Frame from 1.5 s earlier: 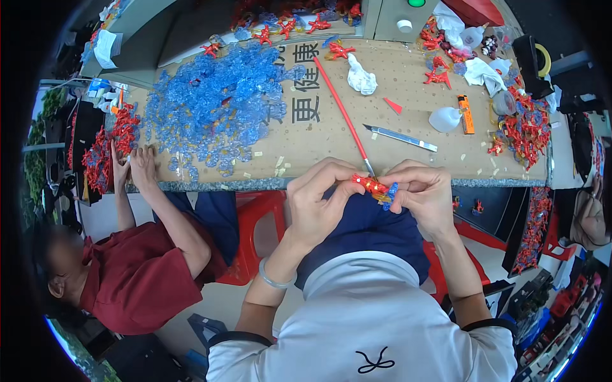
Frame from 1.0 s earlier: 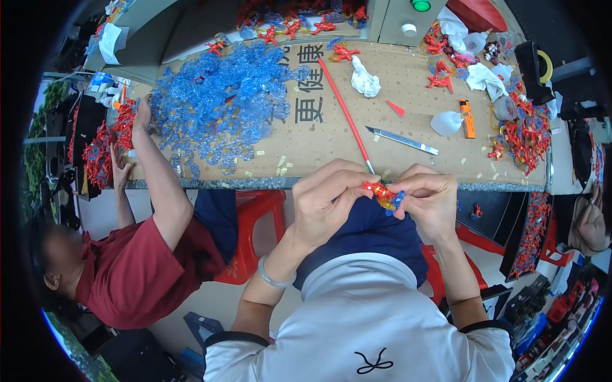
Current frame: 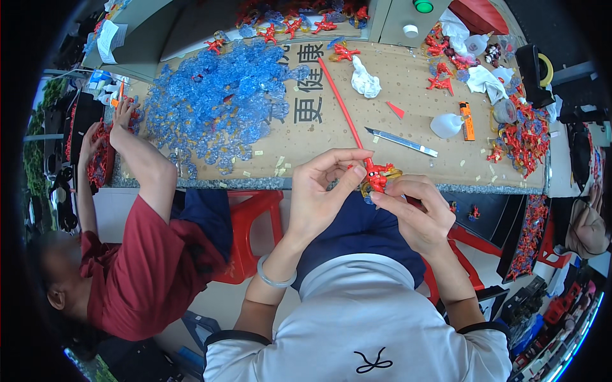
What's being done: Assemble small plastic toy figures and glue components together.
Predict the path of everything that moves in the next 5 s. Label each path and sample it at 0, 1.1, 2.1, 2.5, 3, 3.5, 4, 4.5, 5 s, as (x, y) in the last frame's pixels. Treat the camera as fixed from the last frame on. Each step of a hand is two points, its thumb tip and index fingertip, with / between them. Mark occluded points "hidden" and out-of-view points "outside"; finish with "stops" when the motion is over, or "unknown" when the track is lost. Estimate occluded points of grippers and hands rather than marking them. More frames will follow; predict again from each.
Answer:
red toy figure with gold ring and blue base: (378, 180) (431, 207) (482, 195) stops
red toy figure with gold ring and blue base: hidden hidden hidden outside (373, 174) (372, 201) (375, 225) (368, 236) (376, 235)
left hand: (361, 167)/(367, 152) (339, 149)/(348, 134) (328, 7)/outside outside (369, 141)/(388, 157) (374, 207)/(375, 193) (372, 231)/(379, 228) (370, 241)/(362, 212) (376, 240)/(370, 224)
right hand: (386, 200)/(377, 195) (456, 207)/(455, 207) (466, 213)/(466, 211) (463, 208)/(463, 206) (413, 176)/(409, 153) (389, 204)/(388, 195) (391, 225)/(389, 221) (376, 227)/(378, 224) (376, 217)/(376, 219)

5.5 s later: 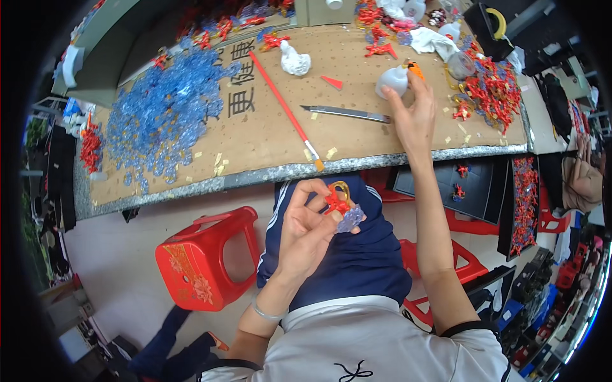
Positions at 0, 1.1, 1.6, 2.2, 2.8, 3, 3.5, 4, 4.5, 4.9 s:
red toy figure with gold ring and blue base: (342, 207) (339, 222) (339, 223) (339, 224) (341, 210) (338, 209) (341, 219) (337, 227) (333, 225) (327, 228)
translucent white glue bottle: (393, 83) (403, 235) (402, 237) (404, 239) (417, 102) stops
left hand: (341, 214)/(329, 192) (345, 229)/(339, 204) (346, 231)/(340, 205) (346, 233)/(339, 209) (342, 222)/(325, 185) (344, 220)/(325, 191) (341, 220)/(336, 210) (334, 226)/(333, 218) (333, 224)/(330, 213) (327, 224)/(324, 212)
right hand: (389, 88)/(407, 73) (391, 243)/(406, 216) (390, 243)/(404, 221) (389, 248)/(405, 221) (412, 107)/(421, 90) (428, 130)/(442, 108) (357, 216)/(359, 211) (353, 233)/(355, 223) (354, 226)/(353, 221) (341, 217)/(341, 211)

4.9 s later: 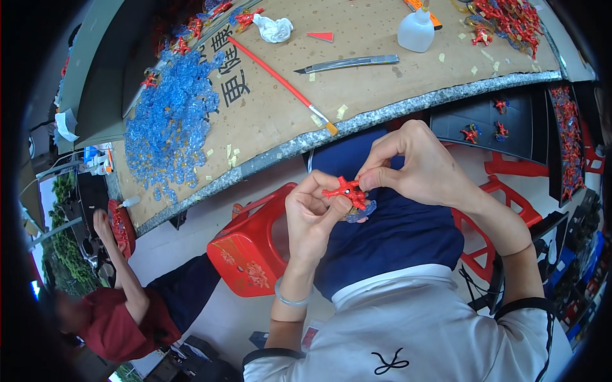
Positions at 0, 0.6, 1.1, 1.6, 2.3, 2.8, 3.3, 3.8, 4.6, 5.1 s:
red toy figure with gold ring and blue base: (352, 198) (351, 204) (379, 312) (378, 250) (377, 224) (375, 229) (367, 217) (366, 219) stops
left hand: (351, 194)/(347, 180) (347, 202)/(349, 183) (391, 308)/(389, 287) (384, 252)/(382, 226) (387, 230)/(382, 201) (384, 236)/(380, 206) (361, 218)/(378, 195) (356, 220)/(377, 199) stops
right hand: (364, 183)/(363, 176) (362, 194)/(377, 183) (407, 308)/(427, 281) (404, 242)/(412, 231) (395, 209)/(396, 200) (393, 218)/(395, 206) (381, 204)/(387, 196) (378, 203)/(384, 199) stops

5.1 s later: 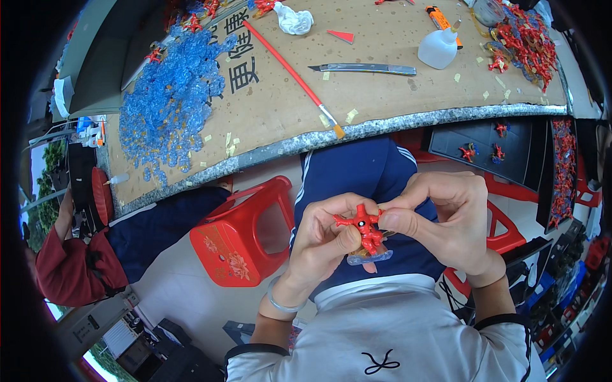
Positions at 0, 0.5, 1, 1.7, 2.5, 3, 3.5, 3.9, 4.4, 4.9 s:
red toy figure with gold ring and blue base: (366, 232) (366, 233) (363, 228) (363, 193) (363, 183) (360, 184) (357, 186) (357, 197) (359, 205) (354, 192)
right hand: (384, 218)/(388, 214) (384, 221)/(388, 217) (385, 226)/(386, 212) (387, 188)/(385, 175) (386, 182)/(386, 168) (382, 182)/(379, 168) (375, 192)/(376, 175) (377, 214)/(376, 197) (382, 212)/(379, 201) (384, 203)/(376, 192)

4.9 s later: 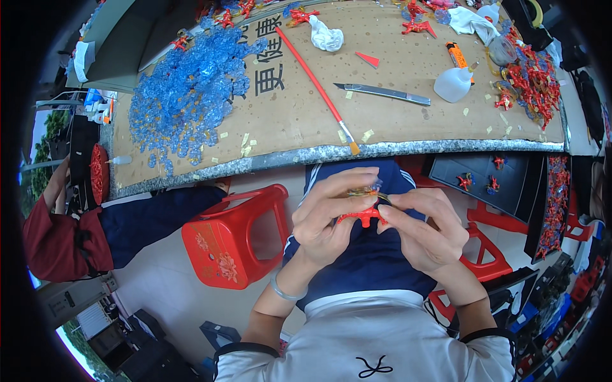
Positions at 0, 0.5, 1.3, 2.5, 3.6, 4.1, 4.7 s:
red toy figure with gold ring and blue base: (365, 205) (370, 189) (365, 184) (373, 186) hidden hidden hidden
left hand: (366, 203)/(371, 196) (358, 207)/(354, 143) (359, 195)/(358, 155) (374, 205)/(350, 158) (290, 65)/(288, 46) outside outside
right hand: (390, 218)/(387, 207) (396, 192)/(390, 184) (385, 189)/(381, 177) (391, 176)/(389, 171) (506, 166)/(508, 170) (457, 181)/(461, 183) (449, 185)/(453, 184)

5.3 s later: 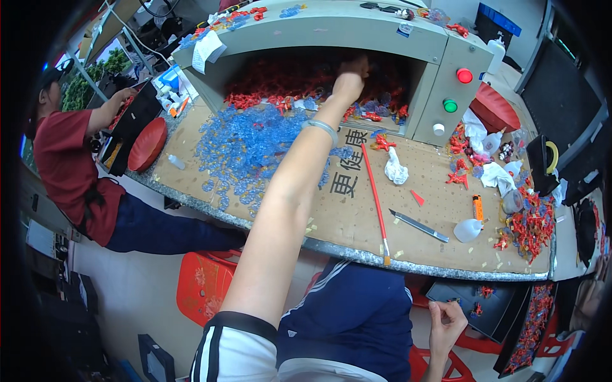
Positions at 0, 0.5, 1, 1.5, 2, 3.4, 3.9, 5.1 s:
red toy figure with gold ring and blue base: (361, 69) (367, 78) (375, 301) (364, 305) (375, 304) (382, 311) (377, 301) (372, 302)
left hand: (359, 75)/(365, 70) (363, 66)/(366, 65) (371, 296)/(373, 280) (358, 291)/(363, 285) (366, 295)/(372, 283) (378, 305)/(397, 301) (379, 307)/(381, 294) (364, 295)/(380, 295)
right hand: (432, 304)/(435, 305) (436, 304)/(438, 302) (387, 305)/(388, 293) (376, 314)/(380, 307) (385, 312)/(392, 307) (398, 298)/(390, 299) (391, 309)/(395, 302) (421, 295)/(440, 278)

